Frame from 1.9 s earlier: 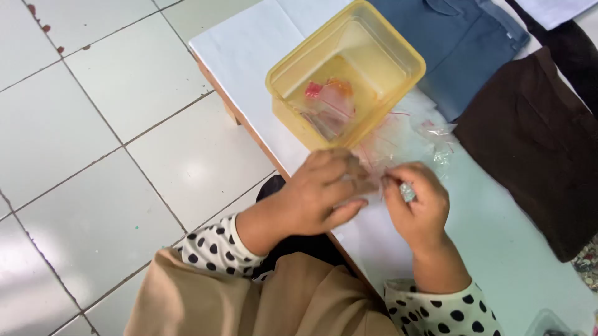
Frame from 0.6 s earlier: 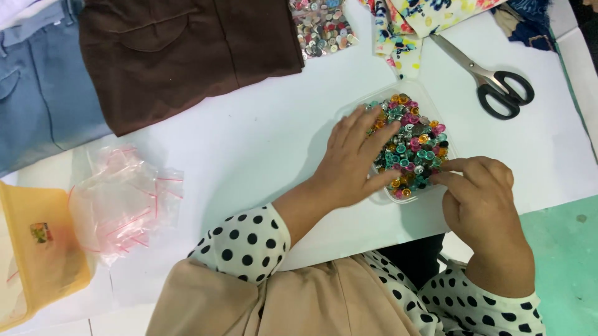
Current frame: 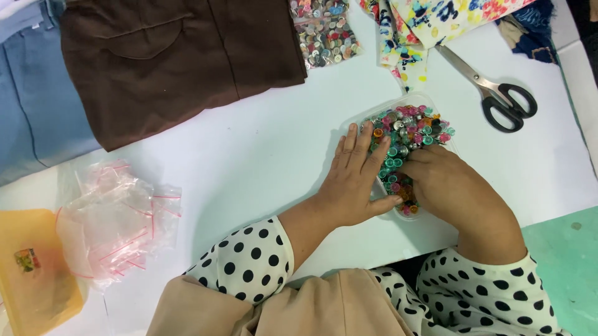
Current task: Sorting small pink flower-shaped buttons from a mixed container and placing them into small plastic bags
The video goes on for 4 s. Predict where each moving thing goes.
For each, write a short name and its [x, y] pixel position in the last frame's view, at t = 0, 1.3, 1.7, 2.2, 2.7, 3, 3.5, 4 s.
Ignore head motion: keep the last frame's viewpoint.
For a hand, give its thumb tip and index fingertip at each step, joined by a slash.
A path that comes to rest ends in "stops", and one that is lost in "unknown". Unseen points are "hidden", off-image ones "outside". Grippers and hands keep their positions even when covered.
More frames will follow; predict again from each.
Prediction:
left hand: [399, 199]/[386, 140] [393, 203]/[391, 148] stops
right hand: [416, 181]/[403, 181] [484, 148]/[463, 139] [469, 138]/[460, 133] [426, 177]/[402, 163] [413, 132]/[398, 122] [420, 164]/[404, 155] [431, 194]/[419, 190] [403, 197]/[398, 180]

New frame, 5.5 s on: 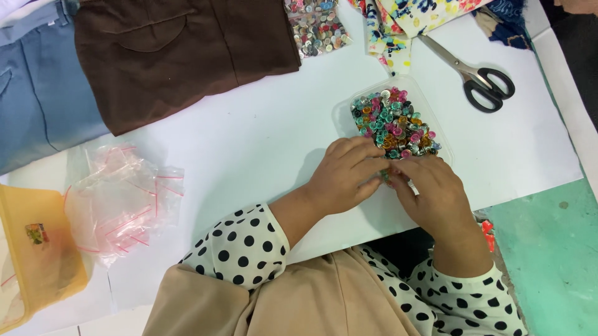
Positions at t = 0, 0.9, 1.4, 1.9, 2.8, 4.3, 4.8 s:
small pink button: hidden hidden [370, 182] [277, 183] stops
small pink button: hidden hidden hidden hidden hidden [373, 136] [274, 176]
small pink button: hidden hidden hidden hidden hidden [404, 148] [289, 178]
left hand: [380, 177]/[388, 163] [381, 174]/[380, 170] [373, 185]/[368, 177] [282, 182]/[274, 179] [297, 198]/[289, 178] [372, 138]/[373, 131] [277, 178]/[272, 173]
right hand: [396, 171]/[392, 163] [404, 156]/[405, 146] [390, 161]/[395, 158] [290, 180]/[290, 175] [306, 202]/[297, 197] [399, 149]/[404, 140] [288, 176]/[290, 175]

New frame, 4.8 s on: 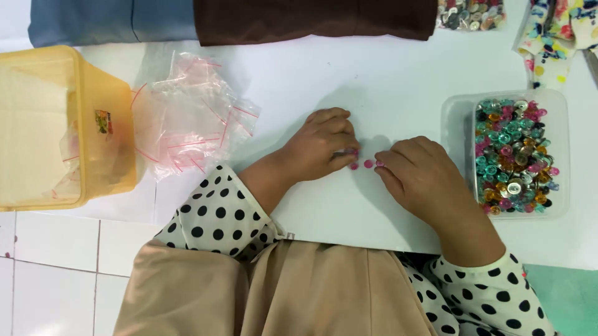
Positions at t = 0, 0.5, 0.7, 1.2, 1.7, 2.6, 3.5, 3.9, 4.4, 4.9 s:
small pink button: [379, 163] [364, 162] [368, 161] hidden hidden hidden hidden hidden hidden hidden
left hand: [356, 155]/[353, 149] [355, 158]/[356, 151] [353, 160]/[354, 151] [353, 160]/[353, 152] [355, 159]/[355, 151] [475, 215]/[485, 186] [502, 169]/[501, 156] [522, 138]/[522, 138] [531, 172]/[544, 161] [539, 187]/[541, 183]
right hand: [379, 161]/[382, 161] [364, 166]/[364, 158] [360, 171]/[362, 166] [363, 172]/[366, 163] [368, 175]/[369, 164] [538, 209]/[531, 203] [545, 145]/[556, 137] outside outside outside

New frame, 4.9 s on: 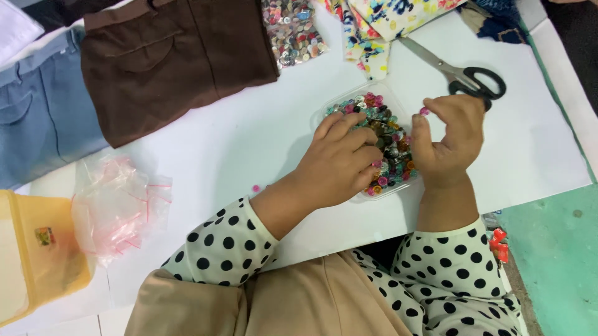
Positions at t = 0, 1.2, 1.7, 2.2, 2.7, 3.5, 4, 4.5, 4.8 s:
small pink button: [424, 111] [271, 189] stops
left hand: [377, 163]/[378, 159] [252, 195]/[251, 188] [250, 200]/[249, 182] [267, 210]/[267, 192] [341, 182]/[337, 155] [362, 199]/[361, 166] [372, 217]/[372, 176] [369, 216]/[372, 177] [367, 219]/[371, 179]
right hand: [421, 113]/[426, 105] [275, 177]/[266, 177] [262, 180]/[249, 180] [286, 183]/[273, 183] [425, 139]/[411, 129] [417, 147]/[410, 138] [422, 148]/[420, 134] [438, 150]/[427, 133] [437, 150]/[427, 134]

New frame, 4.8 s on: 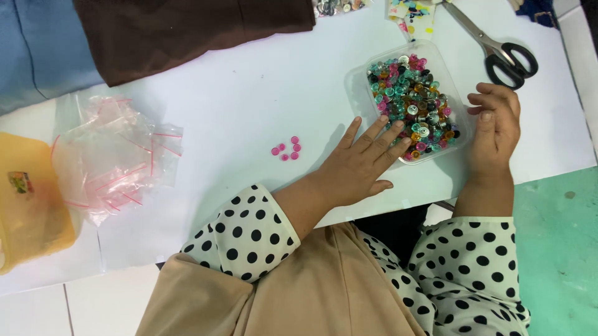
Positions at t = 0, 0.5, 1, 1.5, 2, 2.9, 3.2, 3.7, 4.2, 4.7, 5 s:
small pink button: hidden hidden hidden hidden hidden [451, 110] [451, 110] [397, 127] [332, 147] [297, 138] [283, 134]
left hand: [390, 185]/[408, 141] [390, 185]/[407, 142] [389, 182]/[407, 140] [389, 182]/[405, 139] [386, 177]/[401, 141] [396, 154]/[404, 142] [421, 140]/[421, 145] [414, 136]/[419, 138] [268, 142]/[268, 139] [269, 141]/[264, 133] [268, 139]/[262, 135]
right hand: [489, 112]/[471, 98] [490, 108]/[474, 96] [480, 107]/[473, 97] [475, 104]/[472, 101] [464, 109]/[464, 113] [467, 112]/[467, 111] [483, 103]/[484, 106] [451, 113]/[448, 104] [337, 144]/[330, 140] [277, 124]/[275, 127] [288, 130]/[284, 130]

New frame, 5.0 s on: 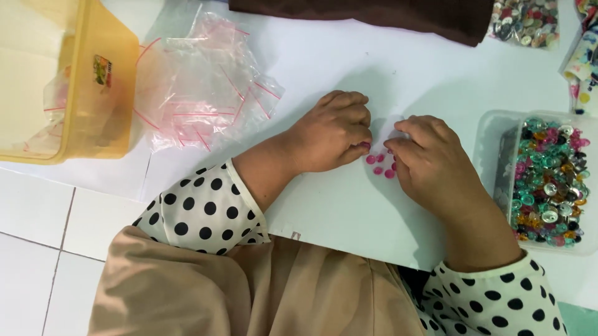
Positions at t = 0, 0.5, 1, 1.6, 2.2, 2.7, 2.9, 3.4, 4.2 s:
left hand: [369, 148]/[364, 141] [372, 153]/[374, 146] [370, 176]/[368, 155] [379, 179]/[373, 158] [375, 174]/[374, 158] [366, 170]/[369, 157] [369, 172]/[376, 155] [377, 170]/[379, 170] [373, 179]/[380, 162]
right hand: [398, 150]/[393, 148] [405, 153]/[392, 147] [411, 160]/[392, 156] [400, 176]/[397, 162] [406, 171]/[403, 169] [408, 174]/[409, 170] [406, 173]/[405, 168] [407, 166]/[411, 175] [409, 169]/[407, 173]

